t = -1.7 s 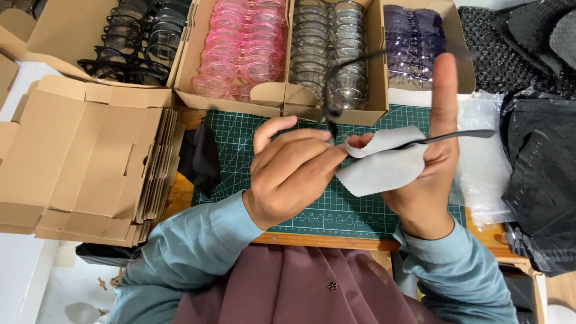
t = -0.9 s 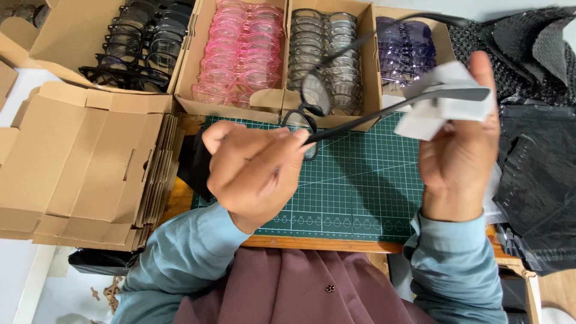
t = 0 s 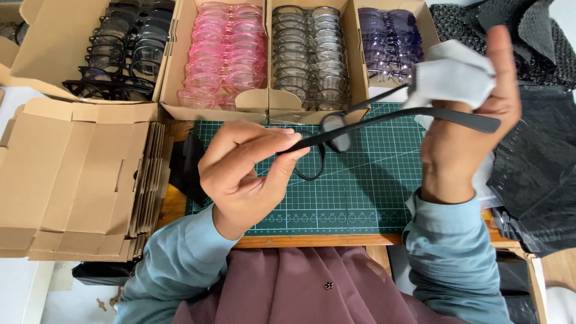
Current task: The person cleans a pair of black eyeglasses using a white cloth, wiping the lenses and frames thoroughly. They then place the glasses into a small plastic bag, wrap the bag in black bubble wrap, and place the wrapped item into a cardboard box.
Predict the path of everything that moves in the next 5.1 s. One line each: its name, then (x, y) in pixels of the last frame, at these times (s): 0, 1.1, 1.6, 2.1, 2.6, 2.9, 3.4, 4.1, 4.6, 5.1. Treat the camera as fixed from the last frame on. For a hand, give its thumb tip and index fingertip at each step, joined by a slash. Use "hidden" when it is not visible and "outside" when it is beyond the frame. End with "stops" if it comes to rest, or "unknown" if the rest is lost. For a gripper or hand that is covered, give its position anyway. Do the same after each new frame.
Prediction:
black eyeglasses: (322, 140) (325, 137) (308, 124) (287, 91) (304, 103) (318, 103) (317, 91) (330, 113) (332, 103) (349, 110)
white cleaning cloth: (452, 79) (359, 109) (483, 74) (327, 147) (316, 145) stops
left hand: (304, 147)/(289, 138) (297, 142)/(285, 133) (288, 126)/(278, 120) (247, 107)/(246, 98) (250, 94)/(252, 93) (271, 97)/(267, 102) (264, 91)/(262, 88) (267, 100)/(260, 58) (265, 98)/(267, 68) (309, 139)/(288, 98)
right hand: (467, 70)/(504, 34) (360, 102)/(377, 69) (478, 75)/(540, 32) (330, 147)/(314, 126) (355, 132)/(356, 114) (378, 100)/(382, 96) (389, 97)/(390, 90) (382, 94)/(378, 99) (389, 96)/(372, 95) (423, 74)/(424, 62)

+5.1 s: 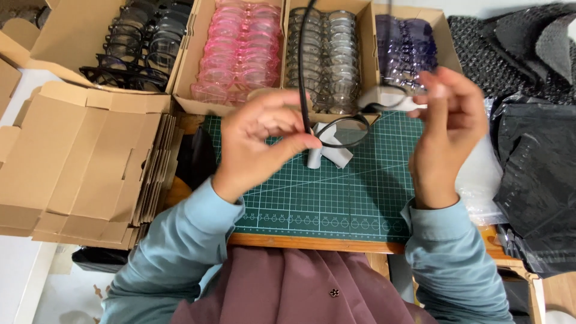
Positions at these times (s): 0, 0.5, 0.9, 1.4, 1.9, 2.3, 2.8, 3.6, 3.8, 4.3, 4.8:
black eyeglasses: (362, 115) (332, 101) (325, 106) (331, 111) (333, 121) (339, 128) (363, 137) (500, 188) (501, 197) (540, 198) (537, 182)
small clear plastic bag: hidden hidden hidden hidden hidden hidden hidden hidden (506, 145) (491, 157) (491, 172)
left hand: (319, 141)/(302, 100) (343, 159)/(353, 152) (278, 94)/(268, 85) (296, 117)/(274, 109) (293, 107)/(281, 94) (305, 115)/(299, 95) (330, 138)/(338, 128) (434, 167)/(463, 163) (452, 200)/(494, 208) (474, 190)/(488, 189) (487, 146)/(473, 147)
right hand: (436, 85)/(439, 73) (336, 155)/(342, 150) (395, 132)/(394, 126) (418, 121)/(458, 119) (379, 119)/(349, 117) (342, 130)/(343, 120) (356, 132)/(361, 133) (516, 206)/(527, 194) (515, 213)/(528, 203) (548, 215)/(566, 204) (554, 205)/outside

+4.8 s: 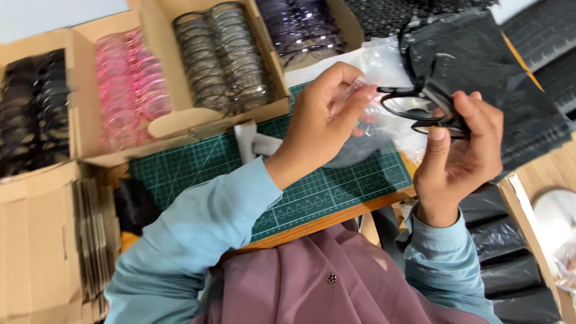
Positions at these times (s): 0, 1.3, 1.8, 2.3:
black eyeglasses: (425, 110) (242, 108) (224, 114) (215, 183)
small clear plastic bag: (371, 121) (137, 171) (172, 155) (194, 182)
left hand: (371, 93)/(364, 98) (195, 148)/(176, 122) (203, 151)/(195, 117) (211, 147)/(221, 118)
right hand: (442, 127)/(460, 96) (257, 114)/(251, 87) (265, 85)/(277, 67) (229, 143)/(228, 130)

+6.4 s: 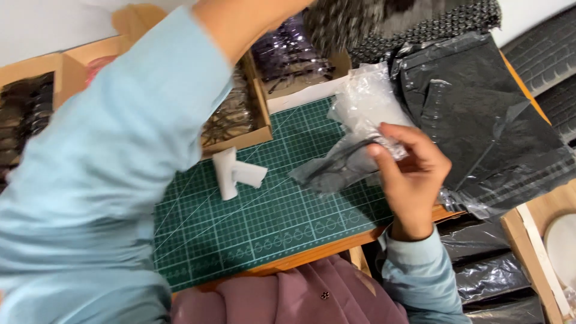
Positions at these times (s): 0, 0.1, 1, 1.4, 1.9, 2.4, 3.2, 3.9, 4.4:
black eyeglasses: (347, 165) (348, 174) (278, 218) (264, 239) (253, 246) (262, 235) hidden hidden hidden
small clear plastic bag: (347, 164) (350, 173) (279, 215) (263, 236) (254, 242) (261, 233) (249, 218) (260, 214) hidden
black bubble wrap sheet: hidden (357, 50) (251, 166) (249, 169) (251, 175) (252, 169) (257, 172) (255, 171) (245, 178)
right hand: (367, 145)/(383, 126) (377, 161)/(400, 128) (308, 189)/(316, 187) (297, 206)/(309, 208) (294, 215)/(307, 216) (287, 258)/(282, 221) (292, 221)/(287, 211) (296, 205)/(291, 215) (289, 238)/(283, 216)

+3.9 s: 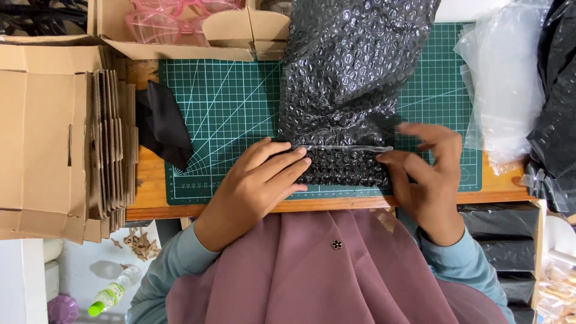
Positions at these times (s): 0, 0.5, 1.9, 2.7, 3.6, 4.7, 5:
black bubble wrap sheet: (347, 95) (337, 100) (334, 121) (321, 129) (313, 143) (162, 89) (176, 94)
left hand: (304, 187)/(307, 162) (301, 187)/(288, 148) (292, 185)/(293, 151) (291, 150)/(265, 114) (288, 182)/(289, 162) (223, 164)/(225, 142) (235, 178)/(234, 152)
right hand: (389, 149)/(384, 159) (380, 184)/(375, 157) (369, 187)/(369, 155) (366, 139)/(388, 130) (353, 186)/(359, 156) (127, 155)/(75, 160) (78, 163)/(57, 170)

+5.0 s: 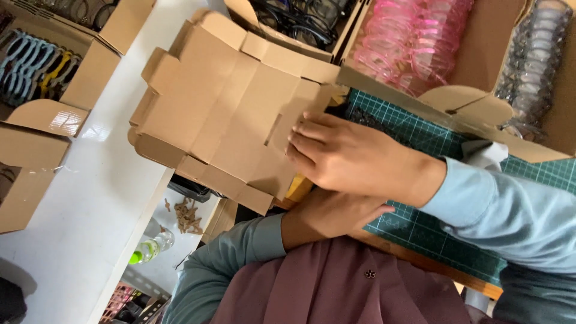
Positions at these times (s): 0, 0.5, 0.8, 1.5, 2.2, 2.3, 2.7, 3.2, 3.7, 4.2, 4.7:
black bubble wrap sheet: (369, 122) (377, 128) (382, 131) (395, 140) stops
flat cardboard box blank: (229, 112) (298, 113) (424, 121) (460, 204) (462, 211) (458, 210) (454, 209) (451, 203) (442, 210) (446, 213) (444, 214)
left hand: (393, 212)/(391, 188) (385, 200)/(393, 164) (382, 208)/(366, 144) (413, 250)/(420, 180) (425, 245)/(440, 196) (419, 244)/(434, 203) (414, 237)/(429, 199) (405, 231)/(420, 210) (394, 225)/(418, 213) (395, 222)/(415, 209) (401, 242)/(395, 245)
right hand: (307, 148)/(291, 147) (335, 157)/(332, 152) (454, 220)/(448, 208) (472, 272)/(459, 255) (458, 274)/(449, 262) (467, 291)/(468, 264) (524, 308)/(544, 243) (548, 299)/(532, 273) (536, 288)/(524, 271) (514, 315)/(531, 269) (506, 277)/(516, 274)

